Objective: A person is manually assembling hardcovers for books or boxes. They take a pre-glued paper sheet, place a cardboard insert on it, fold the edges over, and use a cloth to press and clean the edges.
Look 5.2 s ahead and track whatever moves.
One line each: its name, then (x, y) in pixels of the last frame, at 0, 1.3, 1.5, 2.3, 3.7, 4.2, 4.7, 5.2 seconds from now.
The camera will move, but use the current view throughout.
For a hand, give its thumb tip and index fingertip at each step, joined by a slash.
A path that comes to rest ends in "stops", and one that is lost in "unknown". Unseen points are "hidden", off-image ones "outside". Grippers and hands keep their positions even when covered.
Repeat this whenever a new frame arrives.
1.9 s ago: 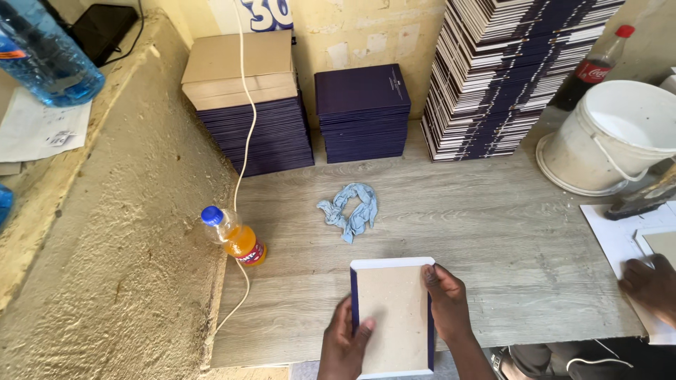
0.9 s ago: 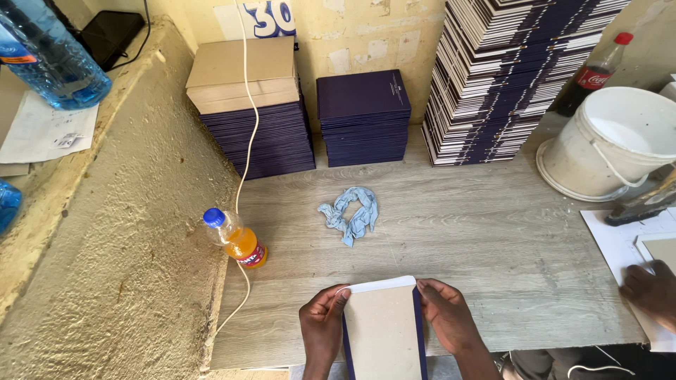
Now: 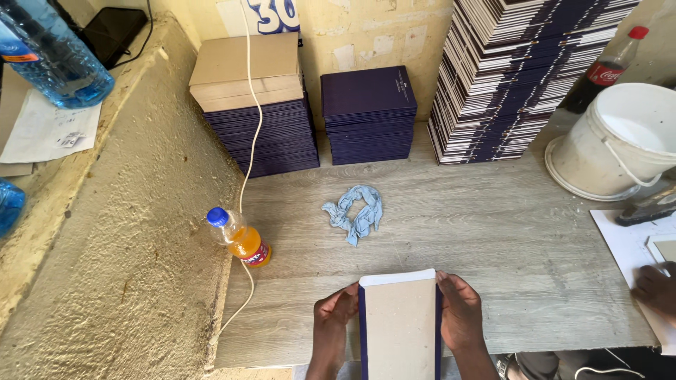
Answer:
cardboard cover with navy paper: (400, 329) (374, 319) (377, 323) (378, 328) (383, 345) (398, 328) (391, 334) (387, 336)
light blue cloth: (357, 212) (357, 212) (357, 212) (377, 250) (331, 228) stops
left hand: (352, 295)/(366, 288) (350, 267)/(351, 266) (352, 294)/(347, 273) (361, 298)/(357, 281) outside/(389, 370) (347, 312)/(354, 310) (347, 313)/(349, 305) (347, 306)/(344, 301)
right hand: (441, 282)/(437, 283) (386, 280)/(395, 270) (386, 289)/(390, 281) (401, 281)/(405, 287) (414, 297)/(395, 289) (419, 297)/(415, 281) (414, 293)/(414, 286) (419, 295)/(416, 290)

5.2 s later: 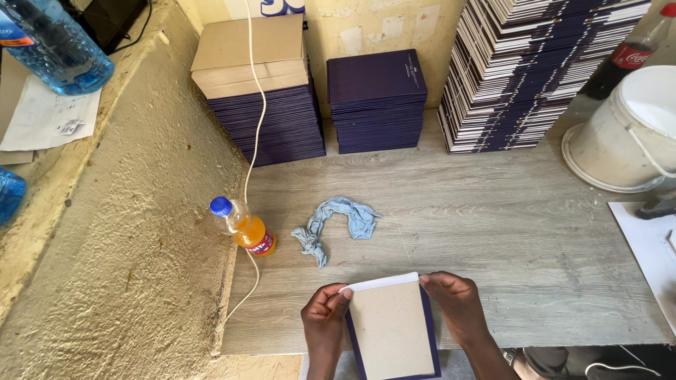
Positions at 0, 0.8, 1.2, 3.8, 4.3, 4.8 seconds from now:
cardboard cover with navy paper: (391, 328) (398, 323) (389, 322) (417, 306) (411, 320) (410, 327)
left hand: (351, 298)/(348, 293) (354, 292)/(362, 287) (356, 273)/(361, 271) (378, 352)/(380, 359) (366, 360)/(372, 352) (351, 350)/(358, 352)
right hand: (425, 287)/(421, 283) (438, 281)/(433, 280) (416, 272)/(408, 270) (432, 358)/outside (469, 316)/(450, 322) (472, 306)/(456, 309)

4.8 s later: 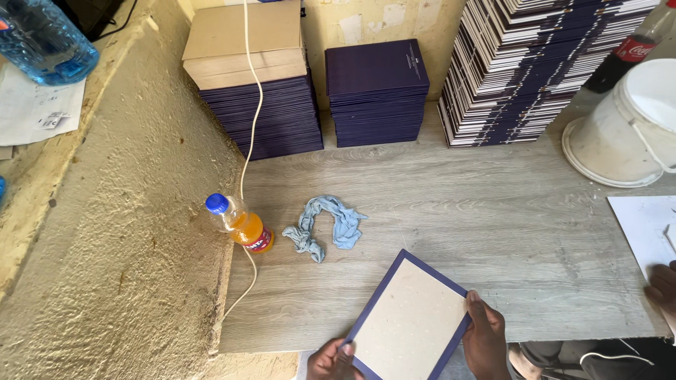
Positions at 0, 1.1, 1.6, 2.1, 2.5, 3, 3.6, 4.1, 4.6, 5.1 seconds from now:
cardboard cover with navy paper: (410, 322) (413, 333) (417, 332) (418, 344) (410, 356) (401, 357) (378, 272) (409, 309) (408, 330) (409, 348)
right hand: (471, 301)/(456, 304) (484, 314)/(476, 311) (489, 317)/(483, 307) (485, 319)/(469, 320) (466, 324)/(467, 349) (471, 337)/(447, 346) (425, 333)/(404, 352) (445, 315)/(447, 324) (460, 303)/(458, 303) (454, 313)/(455, 340)

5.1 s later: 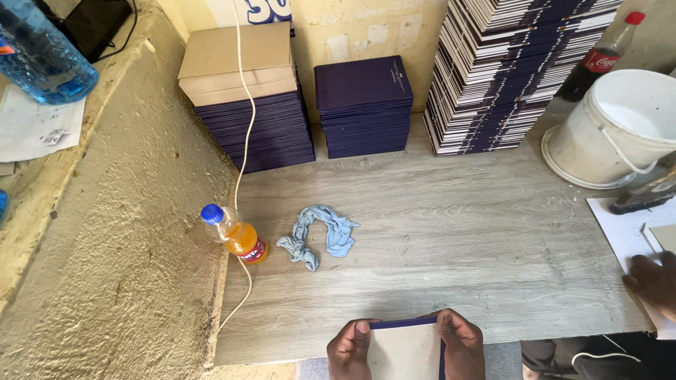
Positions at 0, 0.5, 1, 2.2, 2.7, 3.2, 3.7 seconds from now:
cardboard cover with navy paper: (404, 354) (359, 331) (394, 281) (406, 313) (412, 315) (424, 327) (385, 315)
left hand: (365, 326)/(381, 327) (291, 320)/(299, 315) (379, 353)/(382, 357) (370, 358)/(379, 365) unknown
right hand: (446, 317)/(448, 345) (427, 354)/(419, 345) (445, 330)/(421, 321) (458, 319)/(454, 314) (460, 317)/(460, 332) (474, 310)/(455, 311) (444, 337)/(429, 322)

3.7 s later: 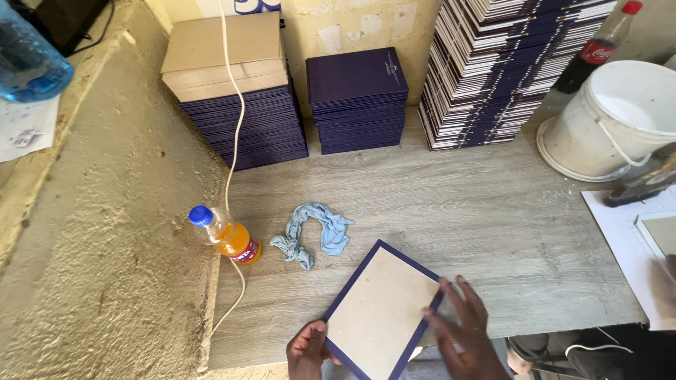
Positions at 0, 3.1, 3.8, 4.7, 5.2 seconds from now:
cardboard cover with navy paper: (381, 312) (356, 75) stops
cardboard cover with navy paper: hidden (448, 339) (384, 301) stops
light blue cloth: (313, 228) (313, 228) (313, 228) (313, 228) (352, 237)
left hand: (327, 330)/(333, 333) (352, 320)/(362, 297) (351, 282)/(352, 267) (374, 290)/(374, 265) (369, 289)/(368, 280)
right hand: (441, 333)/(427, 319) (509, 359)/(509, 362) (393, 282)/(403, 263) (384, 294)/(392, 295) (404, 268)/(413, 273)

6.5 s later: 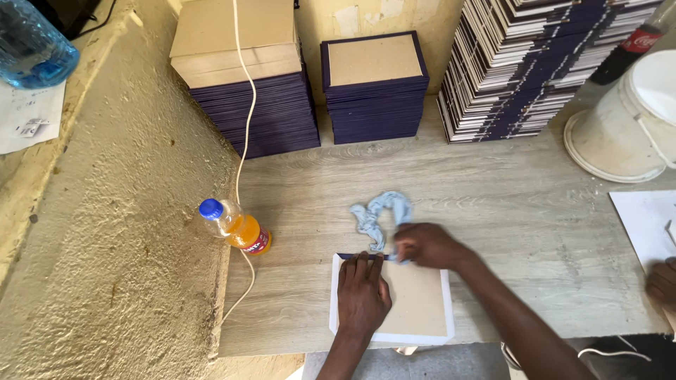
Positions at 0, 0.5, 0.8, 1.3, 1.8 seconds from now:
cardboard cover with navy paper: (393, 299) (392, 302) (388, 295) (399, 326) (383, 316)
light blue cloth: (381, 213) (331, 216) (338, 201) (342, 207) (342, 207)
right hand: (405, 263)/(404, 264) (345, 265)/(350, 259) (384, 229)/(380, 209) (426, 300)/(408, 263) (429, 300)/(424, 298)

